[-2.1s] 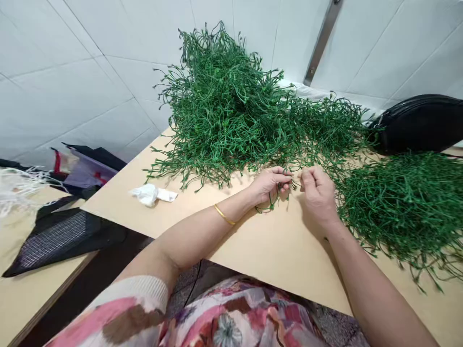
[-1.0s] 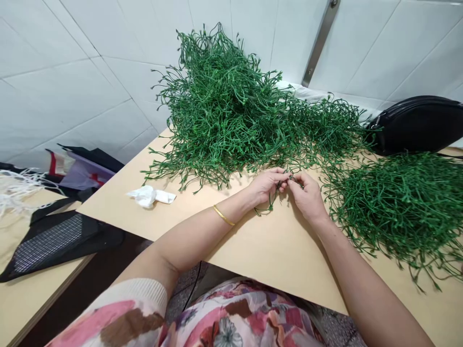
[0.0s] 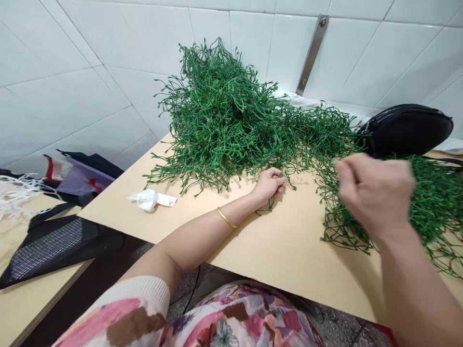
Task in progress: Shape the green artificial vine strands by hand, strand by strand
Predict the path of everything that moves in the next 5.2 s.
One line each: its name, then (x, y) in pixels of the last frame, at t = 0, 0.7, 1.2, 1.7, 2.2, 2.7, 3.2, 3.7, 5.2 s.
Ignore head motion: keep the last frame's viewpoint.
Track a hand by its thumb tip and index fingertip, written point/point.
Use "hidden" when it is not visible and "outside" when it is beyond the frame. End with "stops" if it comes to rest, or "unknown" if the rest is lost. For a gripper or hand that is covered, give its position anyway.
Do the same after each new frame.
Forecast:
left hand: (288, 179)/(282, 178) (287, 182)/(286, 181) (293, 181)/(286, 180) (292, 184)/(287, 183) (292, 184)/(285, 185) (288, 184)/(281, 182) (293, 186)/(284, 185) (291, 187)/(284, 185) (296, 192)/(290, 191)
right hand: (336, 166)/(339, 173) (300, 189)/(290, 179) (298, 188)/(294, 185) (297, 188)/(292, 187) (298, 189)/(293, 185) (304, 188)/(298, 186) (301, 187)/(298, 194) (298, 195)/(293, 188) (296, 193)/(288, 186)

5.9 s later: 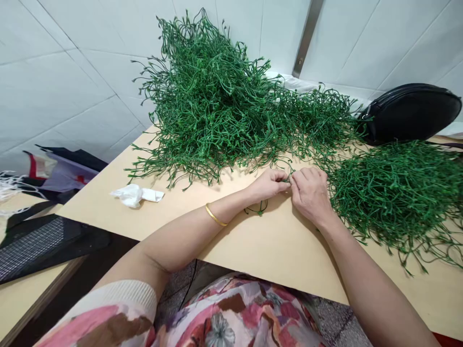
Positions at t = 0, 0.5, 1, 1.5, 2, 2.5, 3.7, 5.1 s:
green artificial vine strand: (275, 190) (276, 190) (277, 186) (273, 191) (270, 197) (274, 185) (283, 188) (285, 193)
left hand: (292, 187)/(286, 190) (297, 193)/(286, 191) (291, 174)/(288, 178) (290, 180)/(287, 176) (288, 174)/(284, 175) (289, 172)/(286, 172) (287, 184)/(290, 183) (286, 187)/(290, 187)
right hand: (292, 181)/(291, 185) (292, 178)/(297, 189) (327, 167)/(320, 175) (289, 178)/(285, 177) (284, 187)/(284, 191) (320, 167)/(320, 174) (302, 180)/(292, 176) (290, 184)/(295, 191)

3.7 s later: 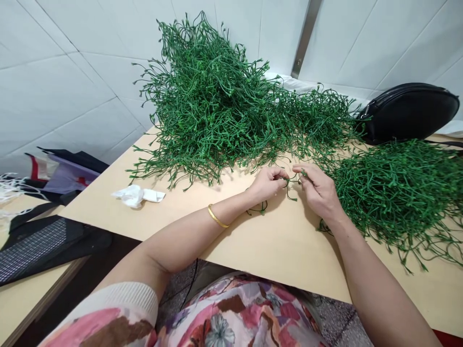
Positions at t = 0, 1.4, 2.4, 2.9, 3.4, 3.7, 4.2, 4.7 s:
green artificial vine strand: (282, 187) (285, 192) (284, 192) (283, 195) (274, 199) (256, 205) (260, 195) (263, 197)
left hand: (286, 184)/(289, 182) (285, 186)/(290, 187) (294, 182)/(287, 184) (294, 184)/(287, 188) (297, 192)/(288, 195) (292, 195)/(286, 197) (276, 161)/(276, 166) (279, 165)/(278, 167)
right hand: (301, 179)/(291, 175) (289, 183)/(294, 190) (302, 172)/(305, 178) (288, 184)/(290, 188) (289, 197)/(293, 201) (295, 203)/(297, 212) unknown

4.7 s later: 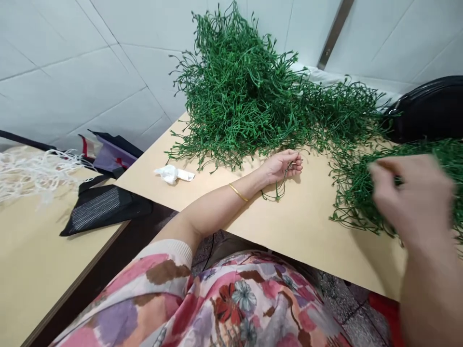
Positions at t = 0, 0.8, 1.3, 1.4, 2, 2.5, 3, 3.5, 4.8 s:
green artificial vine strand: (281, 183) (329, 180) hidden hidden hidden hidden hidden hidden hidden
tangled green artificial vine sprig: hidden hidden hidden hidden hidden hidden (290, 155) (301, 163) (330, 142)
left hand: (298, 154)/(298, 156) (303, 149)/(308, 171) (308, 162)/(308, 171) (308, 162)/(308, 171) (303, 152)/(302, 158) (288, 131)/(293, 140) (291, 136)/(288, 143) (299, 154)/(297, 163) (311, 176)/(316, 168)

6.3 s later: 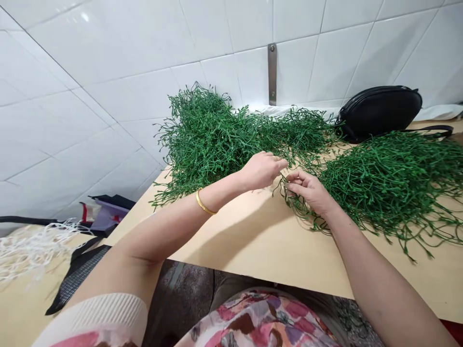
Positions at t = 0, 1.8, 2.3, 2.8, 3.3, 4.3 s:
tangled green artificial vine sprig: (292, 196) hidden (346, 187) (354, 217) (291, 203) (284, 189)
left hand: (277, 172)/(278, 175) (314, 183)/(311, 182) (258, 170)/(255, 147) (254, 166)/(252, 146) (279, 177)/(286, 183) (284, 185)/(283, 189)
right hand: (286, 185)/(288, 182) (288, 186)/(287, 188) (311, 173)/(293, 170) outside/(398, 171) (296, 139)/(289, 170) (288, 178)/(282, 176)

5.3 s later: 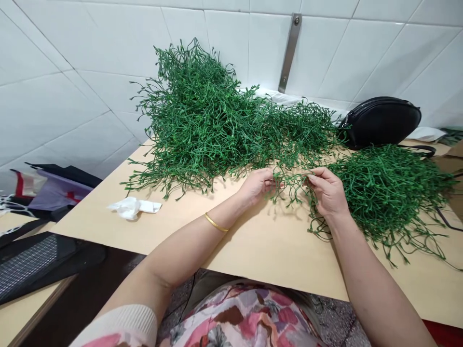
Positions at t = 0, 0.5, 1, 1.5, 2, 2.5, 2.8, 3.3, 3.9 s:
tangled green artificial vine sprig: (290, 185) (292, 200) (279, 201) (278, 194) (275, 199) (278, 200) (278, 201) (275, 207) (279, 198)
left hand: (277, 177)/(274, 177) (293, 185)/(291, 186) (293, 189)/(292, 188) (286, 181)/(289, 181) (286, 190)/(285, 189) (288, 190)/(287, 190) (284, 192)/(282, 194) (281, 198)/(280, 201) (282, 191)/(274, 192)
right hand: (309, 176)/(311, 173) (294, 181)/(295, 181) (299, 177)/(293, 174) (295, 182)/(294, 185) (290, 187)/(288, 186) (295, 181)/(295, 187) (290, 185)/(292, 192) (290, 203)/(294, 210) (385, 159)/(382, 158)

